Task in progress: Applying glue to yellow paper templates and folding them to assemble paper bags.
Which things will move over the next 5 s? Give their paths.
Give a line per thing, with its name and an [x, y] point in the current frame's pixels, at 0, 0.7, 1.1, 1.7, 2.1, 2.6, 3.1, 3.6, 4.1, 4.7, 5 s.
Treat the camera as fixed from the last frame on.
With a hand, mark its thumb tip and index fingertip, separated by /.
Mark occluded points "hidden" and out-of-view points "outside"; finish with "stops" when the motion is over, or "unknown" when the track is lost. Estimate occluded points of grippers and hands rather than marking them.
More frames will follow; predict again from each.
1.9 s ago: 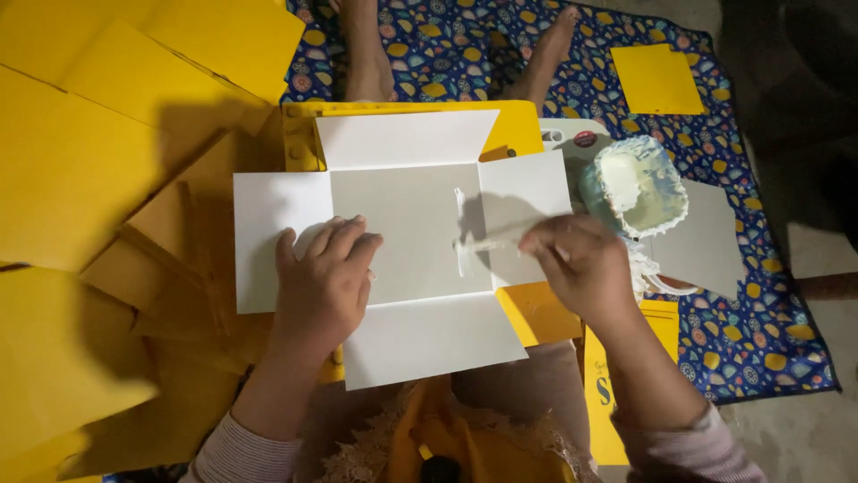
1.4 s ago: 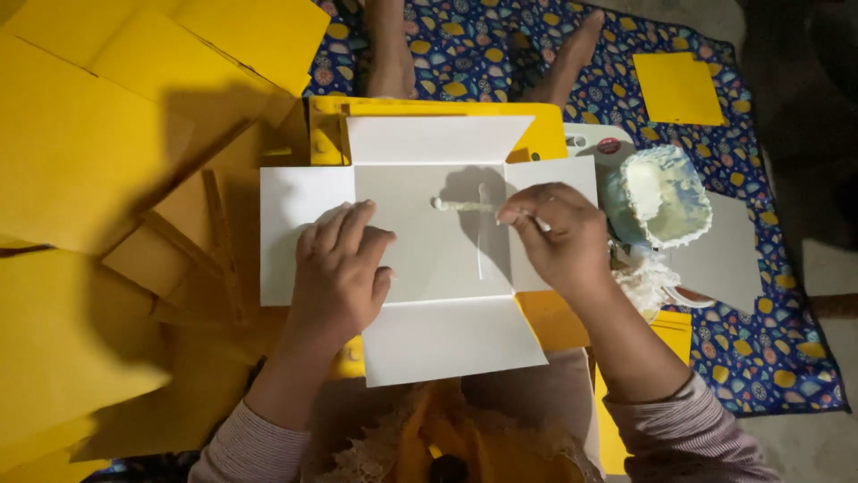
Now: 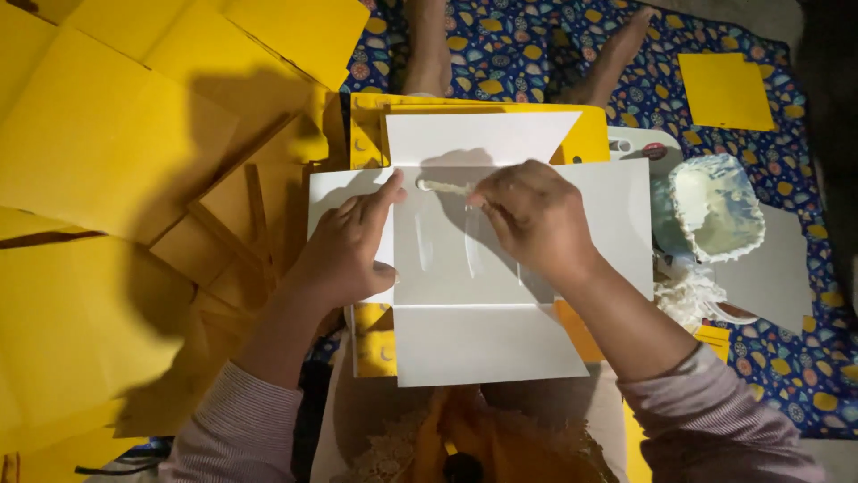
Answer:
thin glue applicator stick: [461, 189] [767, 251] [744, 259] [714, 270] stops
left hand: [380, 268]/[399, 173] [380, 266]/[400, 181] [376, 271]/[399, 184] [384, 274]/[398, 188] [380, 274]/[399, 190] [378, 278]/[396, 192] [401, 291]/[399, 191] [403, 292]/[397, 189] [403, 288]/[409, 188] [288, 211]/[291, 191] [290, 193]/[311, 135]
right hand: [482, 196]/[477, 197] [796, 261]/[795, 261] [703, 268]/[722, 243] [600, 240]/[585, 208] [600, 248]/[591, 222] [536, 304]/[582, 250] [540, 294]/[566, 262] [535, 290]/[553, 255] [500, 280]/[492, 239] [485, 261]/[472, 217] [487, 263]/[476, 216]

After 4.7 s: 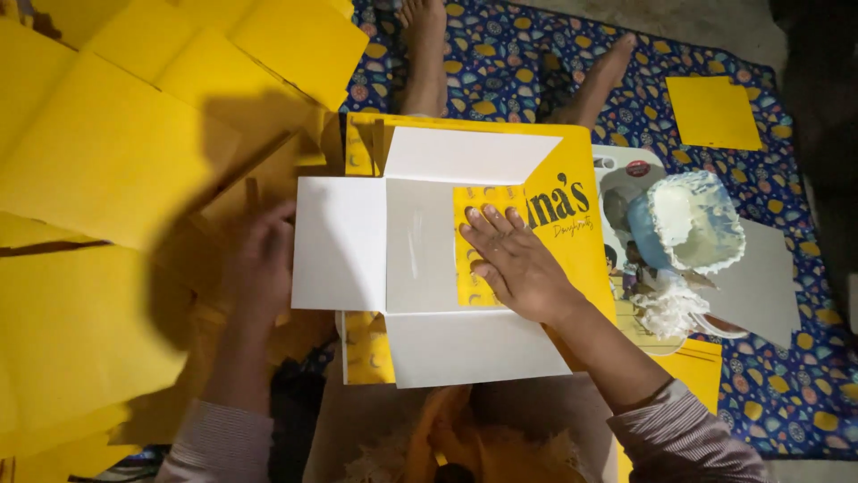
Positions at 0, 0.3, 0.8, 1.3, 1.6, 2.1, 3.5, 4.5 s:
yellow and white paper template with four flaps: [456, 247] [461, 247] [453, 247] [455, 248] [456, 245] [450, 249] [455, 264] [449, 265]
thin glue applicator stick: [694, 276] [694, 276] [694, 276] [694, 276] [694, 276] [694, 276] hidden [727, 231]
left hand: [286, 226]/[289, 207] [284, 207]/[306, 154] [335, 246]/[304, 172] [436, 269]/[448, 226] [454, 281]/[460, 219] [457, 290]/[451, 210] [479, 275]/[465, 227] [475, 271]/[461, 216]
right hand: [475, 269]/[461, 228] [477, 271]/[465, 226] [473, 272]/[455, 236] [473, 272]/[470, 223] [470, 273]/[464, 222] [465, 277]/[469, 210] [662, 282]/[656, 275] [769, 250]/[759, 242]

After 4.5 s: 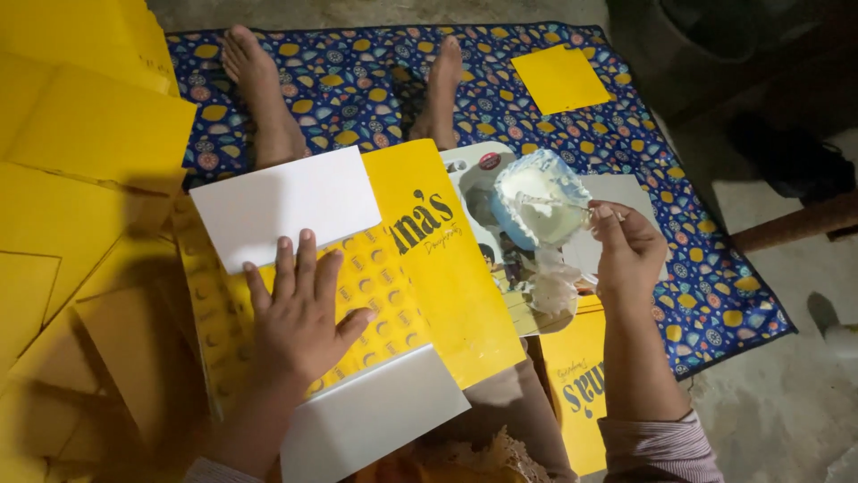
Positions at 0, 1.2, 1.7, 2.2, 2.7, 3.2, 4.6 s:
thin glue applicator stick: [563, 204] [363, 155] [293, 166] [201, 184] [215, 254] [212, 208] [393, 224]
right hand: [603, 209]/[595, 204] [396, 154]/[385, 152] [325, 168]/[318, 168] [228, 186]/[226, 187] [247, 247]/[244, 250] [243, 195]/[239, 198] [427, 227]/[418, 228]

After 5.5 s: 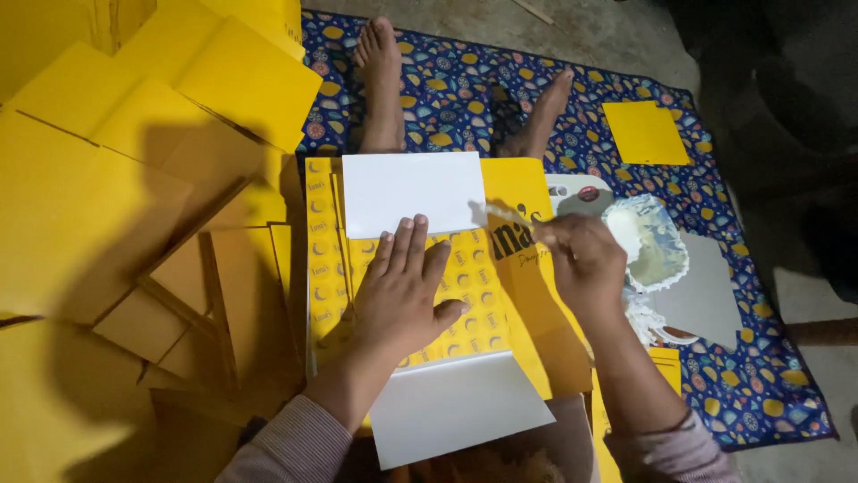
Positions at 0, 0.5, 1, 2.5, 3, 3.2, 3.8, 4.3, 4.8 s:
yellow and white paper template with four flaps: [428, 297] [427, 297] [429, 299] [422, 293] [428, 295] [436, 293] [431, 296] [434, 282] [437, 280]
thin glue applicator stick: [511, 217] [500, 176] [507, 171] [686, 302] hidden hidden hidden hidden hidden
left hand: [462, 301]/[444, 247] [463, 300]/[445, 246] [461, 301]/[445, 247] [463, 306]/[445, 246] [459, 308]/[443, 263] [462, 311]/[447, 268] [449, 329]/[433, 288] [443, 342]/[436, 305] [446, 347]/[443, 307]
right hand: [544, 233]/[540, 233] [523, 185]/[517, 181] [525, 178]/[529, 196] [697, 307]/[696, 301] [613, 293]/[649, 264] [484, 218]/[490, 183] [413, 188]/[444, 189] [416, 219]/[426, 231] [409, 236]/[407, 240]

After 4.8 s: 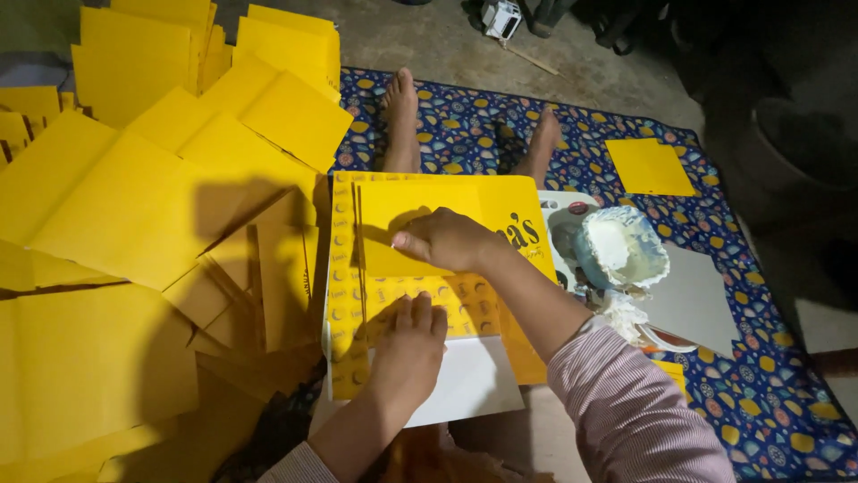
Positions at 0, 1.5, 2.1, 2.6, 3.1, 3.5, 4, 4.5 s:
thin glue applicator stick: hidden hidden hidden hidden hidden hidden [657, 268] [661, 291]
left hand: [440, 344]/[435, 306] [394, 277]/[390, 245] [393, 291]/[390, 245] [395, 293]/[393, 245] [397, 297]/[405, 255] [391, 291]/[410, 272] [432, 351]/[422, 275] [428, 348]/[417, 272]
right hand: [397, 234]/[402, 246] [417, 274]/[440, 229] [445, 277]/[456, 237] [420, 279]/[453, 234] [518, 299]/[516, 264] [655, 300]/[683, 282] [672, 276]/[672, 273] [688, 287]/[680, 290]

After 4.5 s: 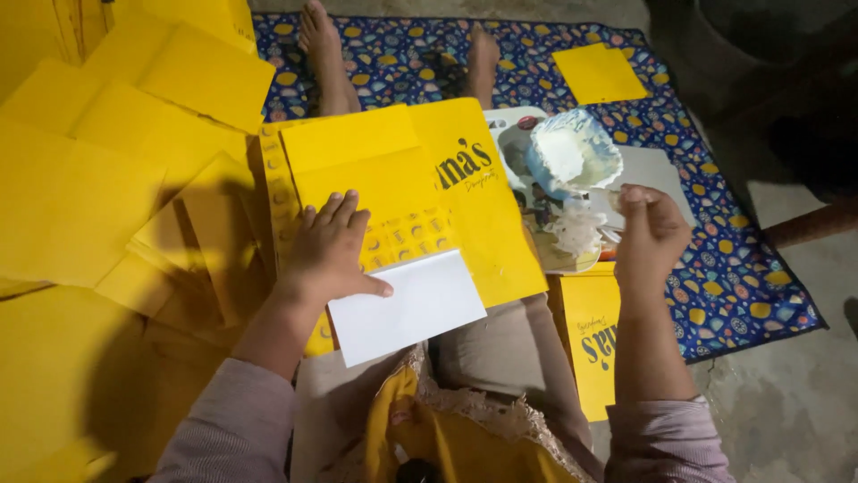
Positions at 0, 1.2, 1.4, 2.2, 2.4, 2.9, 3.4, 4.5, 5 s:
yellow and white paper template with four flaps: [374, 215] [367, 202] [366, 200] [365, 198] [365, 199] [370, 203] [370, 197] stops
thin glue applicator stick: [610, 196] [490, 284] [495, 296] [409, 329] [381, 344] [350, 309] [354, 306] [463, 254] [467, 260]
left hand: [385, 290]/[363, 215] [383, 275]/[357, 203] [383, 274]/[357, 202] [383, 271]/[356, 198] [382, 269]/[356, 200] [366, 263]/[360, 198] [376, 242]/[362, 198] [364, 245]/[359, 200] [367, 245]/[360, 200]
right hand: [636, 188]/[628, 192] [520, 275]/[513, 281] [525, 286]/[518, 294] [440, 330]/[430, 335] [403, 347]/[394, 352] [369, 310]/[364, 311] [371, 310]/[364, 312] [494, 257]/[498, 276] [486, 264]/[488, 270]

